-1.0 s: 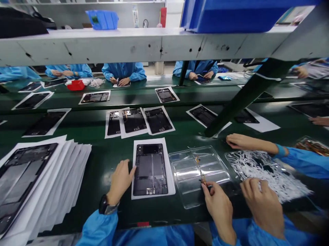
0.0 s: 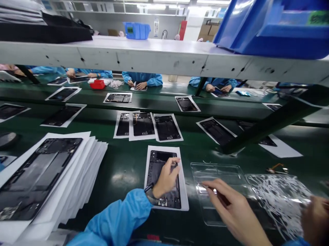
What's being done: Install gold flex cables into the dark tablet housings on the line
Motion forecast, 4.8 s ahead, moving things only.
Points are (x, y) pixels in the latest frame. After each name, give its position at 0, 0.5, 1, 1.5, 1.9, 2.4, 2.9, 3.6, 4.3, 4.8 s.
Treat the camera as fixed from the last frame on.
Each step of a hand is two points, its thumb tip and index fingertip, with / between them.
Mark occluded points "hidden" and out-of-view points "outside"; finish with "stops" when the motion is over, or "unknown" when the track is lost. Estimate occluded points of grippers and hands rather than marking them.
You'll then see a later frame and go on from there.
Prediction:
gold flex cable: (204, 187) (154, 163) (153, 159) (154, 158) (154, 158) (154, 158) (154, 159) stops
left hand: (180, 171)/(183, 167) (148, 172)/(152, 167) (150, 167)/(153, 164) (150, 164)/(152, 165) (151, 165)/(153, 165) (151, 164)/(153, 166) (151, 166)/(153, 167) (153, 169)/(155, 168) stops
right hand: (208, 189)/(202, 183) (159, 156)/(156, 157) (155, 153)/(154, 153) (156, 151)/(155, 153) (155, 151)/(156, 153) (154, 151)/(156, 154) (155, 152)/(157, 154) (154, 156)/(158, 154) stops

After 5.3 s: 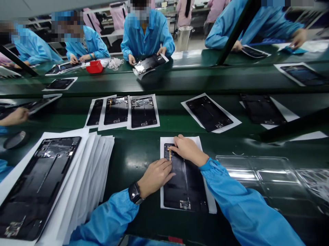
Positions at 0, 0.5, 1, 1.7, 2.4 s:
left hand: (174, 173)/(173, 168) (169, 176)/(172, 169) (167, 175)/(171, 168) (167, 181)/(168, 161) (167, 183)/(169, 160)
right hand: (173, 146)/(176, 146) (183, 167)/(183, 169) (177, 169)/(173, 168) (170, 172)/(168, 173) (171, 172)/(169, 172)

